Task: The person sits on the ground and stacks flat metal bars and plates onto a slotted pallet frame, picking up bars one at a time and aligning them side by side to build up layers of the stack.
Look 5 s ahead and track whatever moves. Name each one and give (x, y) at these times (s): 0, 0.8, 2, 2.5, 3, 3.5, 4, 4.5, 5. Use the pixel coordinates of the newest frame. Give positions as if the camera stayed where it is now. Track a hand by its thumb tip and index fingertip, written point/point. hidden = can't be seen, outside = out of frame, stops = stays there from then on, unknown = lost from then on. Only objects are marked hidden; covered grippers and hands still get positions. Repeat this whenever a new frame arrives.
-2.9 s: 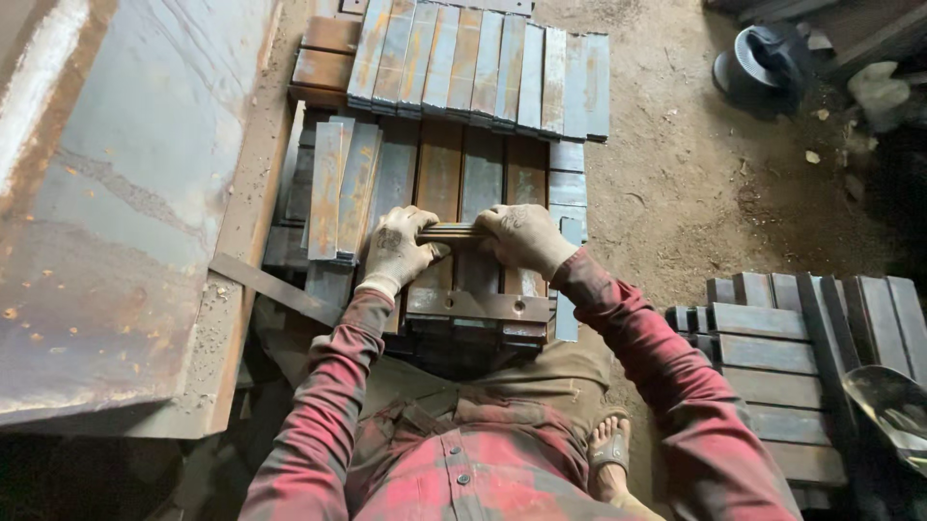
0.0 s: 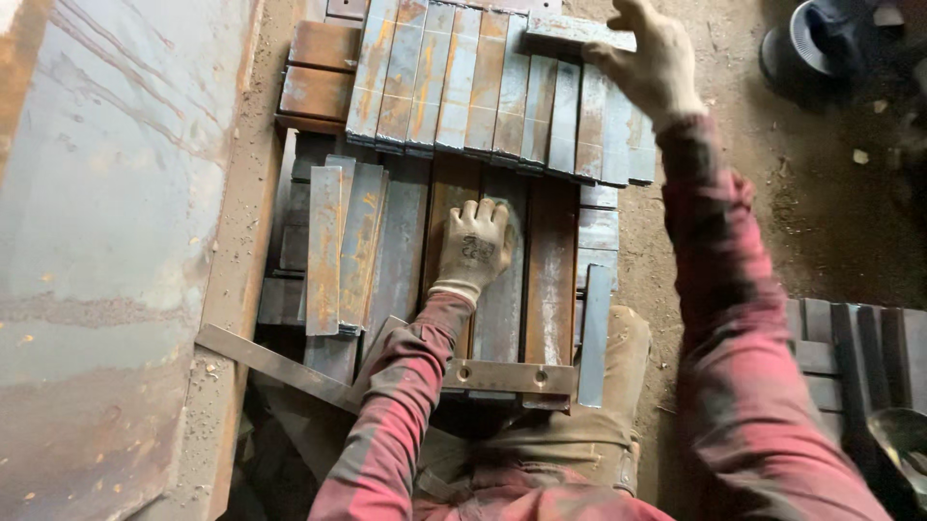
blue-grey flat steel bar: hidden hidden (447, 247) (496, 314) (494, 321) (493, 338) stops
blue-grey flat steel bar: hidden hidden hidden hidden hidden hidden hidden (314, 247) (496, 287)
left hand: (509, 229)/(501, 207) (377, 359)/(360, 327) (411, 267)/(406, 264) (426, 304)/(424, 293) (433, 361)/(417, 326) (428, 380)/(411, 349) (416, 351)/(400, 347) (306, 248)/(298, 259) (481, 275)/(481, 269)
right hand: (571, 34)/outside (581, 442)/(542, 410) (540, 444)/(543, 426) (580, 377)/(582, 361) (573, 345)/(571, 340) (560, 394)/(571, 356) (565, 387)/(573, 358) (602, 410)/(607, 388) (610, 415)/(617, 391)

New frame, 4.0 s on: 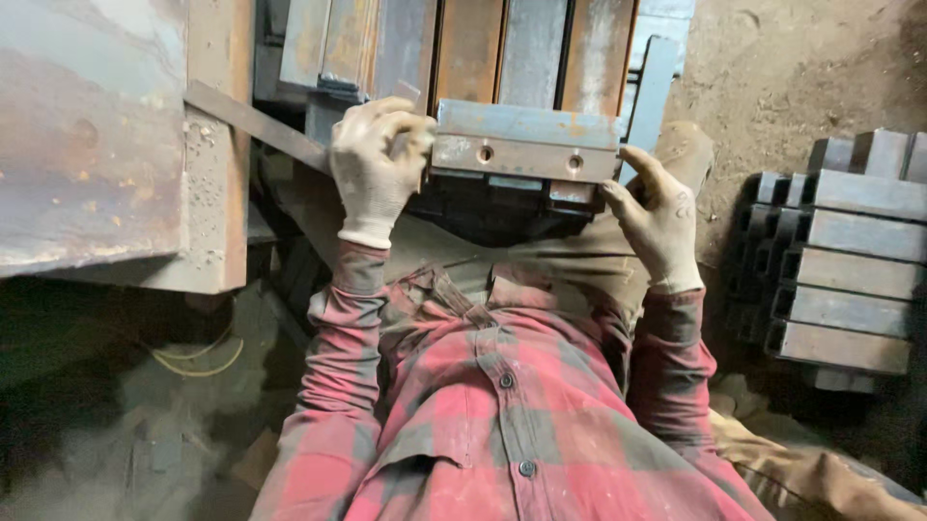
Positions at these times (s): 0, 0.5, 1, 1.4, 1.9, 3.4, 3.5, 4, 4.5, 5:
blue-grey flat steel bar: hidden outside (525, 57) (555, 57) (549, 24) (542, 81) (527, 78) (525, 95) stops
left hand: (432, 124)/(413, 119) outside (515, 34)/(516, 32) (567, 61)/(546, 34) outside (541, 54)/(538, 49) (474, 48)/(459, 34) (437, 109)/(438, 94) (447, 125)/(444, 93) (438, 118)/(444, 93)
right hand: (607, 185)/(622, 151) (648, 218)/(657, 195) (658, 217)/(671, 192) (622, 218)/(628, 194) (656, 131)/(665, 105) (651, 125)/(643, 112) (648, 119)/(641, 101) (636, 125)/(627, 112) stops

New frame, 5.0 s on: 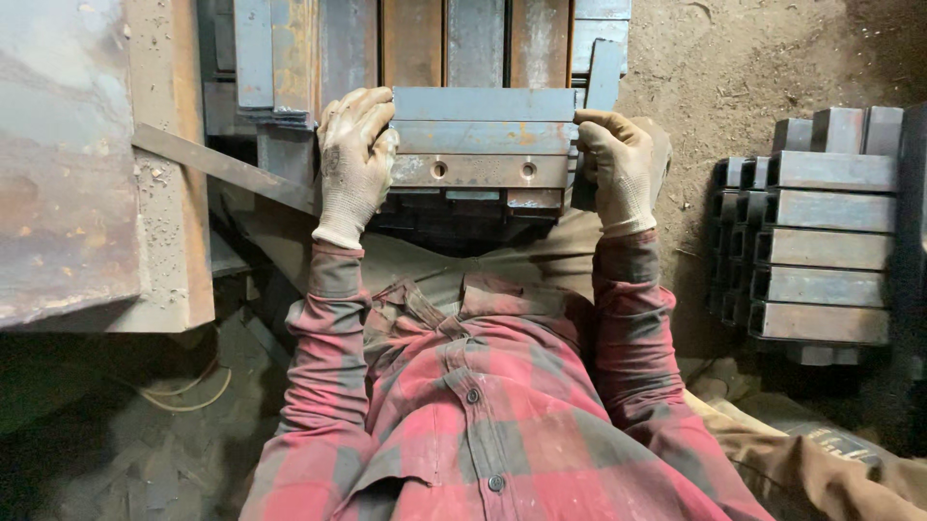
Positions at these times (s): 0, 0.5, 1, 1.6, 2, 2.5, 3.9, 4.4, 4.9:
rust-streaked flat steel bar: (253, 51) (253, 51) (253, 51) (253, 51) (253, 51) (253, 51) hidden outside outside
left hand: (388, 136)/(391, 111) (371, 126)/(374, 85) (369, 125)/(362, 75) (374, 125)/(370, 93) (378, 117)/(370, 90) (384, 124)/(375, 97) unknown
right hand: (587, 127)/(579, 116) (584, 125)/(577, 113) (587, 128)/(579, 116) (586, 129)/(579, 117) (586, 129)/(579, 119) (587, 127)/(579, 119) (643, 186)/(648, 178) (645, 187)/(649, 178) (647, 196)/(650, 187)

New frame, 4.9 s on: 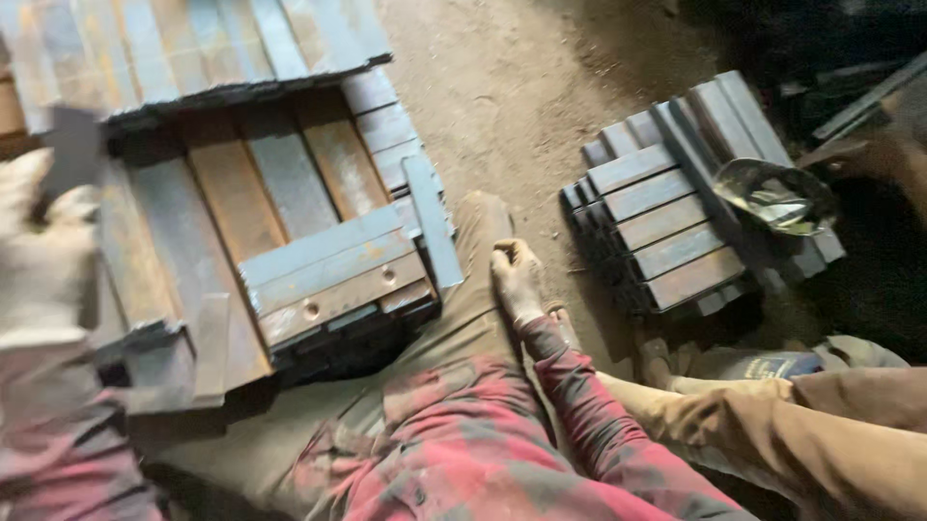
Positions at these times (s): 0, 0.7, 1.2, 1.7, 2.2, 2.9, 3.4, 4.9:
rust-streaked flat steel bar: (72, 159) (316, 220) (302, 227) (271, 164) (290, 217) (283, 239) (269, 239) (269, 239)
left hand: (90, 193)/(69, 156) (277, 208)/(276, 197) (271, 248)/(243, 230) (287, 129)/(277, 142) (228, 210)/(222, 196) (233, 246)/(234, 245) (170, 233)/(172, 236) unknown
right hand: (497, 247)/(497, 239) (486, 238)/(481, 232) (373, 174)/(374, 178) (306, 139)/(322, 138) (380, 178)/(371, 172) (379, 191)/(374, 189) (406, 195)/(398, 188) (444, 232)/(435, 225)

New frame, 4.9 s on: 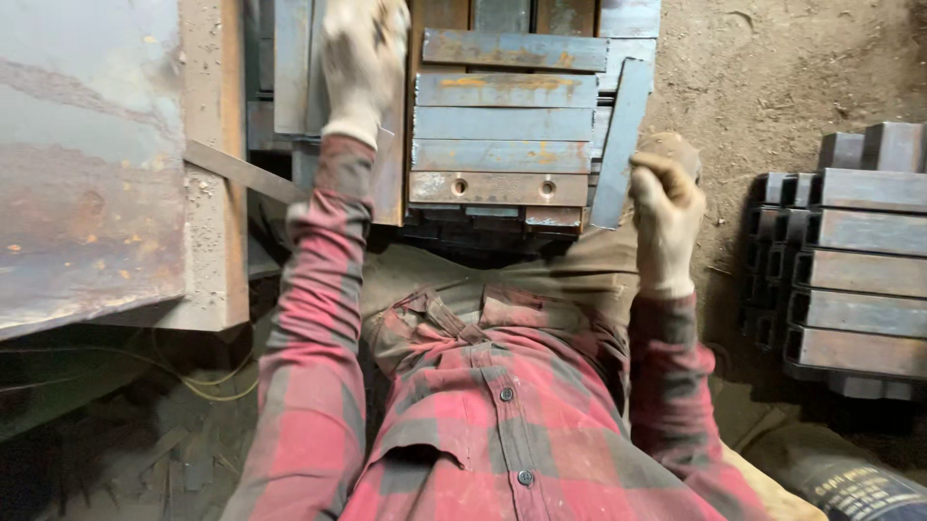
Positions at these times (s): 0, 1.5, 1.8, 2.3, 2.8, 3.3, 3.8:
grey flat steel bar: (291, 65) (291, 65) (291, 65) (294, 37) (339, 40) outside hidden
right hand: (638, 170)/(631, 157) (599, 69)/(589, 39) (599, 72)/(592, 42) (637, 84)/(629, 64) (680, 211)/(672, 196) (605, 204)/(594, 190) (640, 198)/(633, 180)

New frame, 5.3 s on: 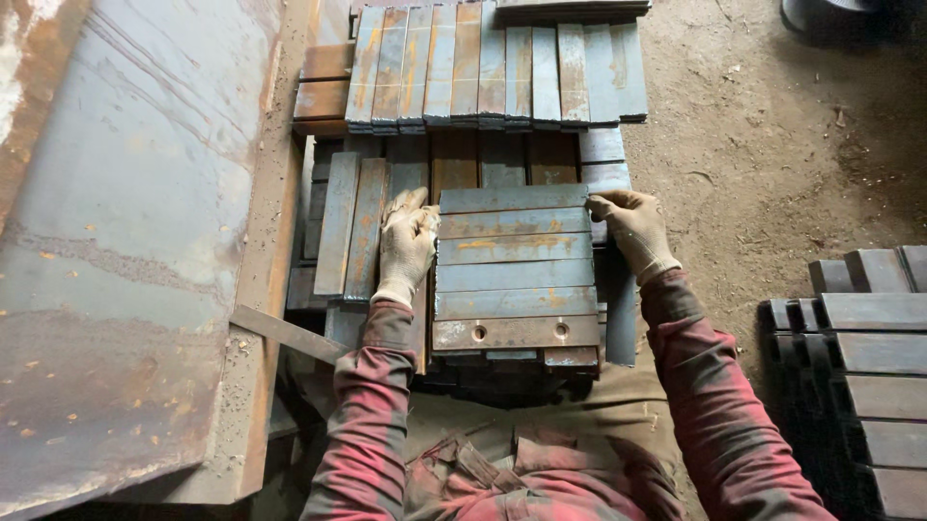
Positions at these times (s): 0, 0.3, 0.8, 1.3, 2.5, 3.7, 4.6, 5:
blue-grey flat steel bar: (336, 223) (336, 223) (336, 223) (336, 223) (324, 198) (336, 201) (528, 200) (528, 210)
left hand: (437, 204)/(443, 204) (436, 202)/(441, 202) (438, 199)/(441, 197) (438, 211)/(441, 198) (326, 206)/(318, 215) (346, 227)/(319, 216) (496, 216)/(488, 173) (497, 222)/(501, 192)
right hand: (580, 191)/(577, 190) (578, 190)/(575, 189) (582, 190)/(577, 190) (582, 186)/(576, 186) (578, 188)/(572, 188) (627, 307)/(625, 286) (590, 198)/(590, 193) (596, 201)/(621, 189)

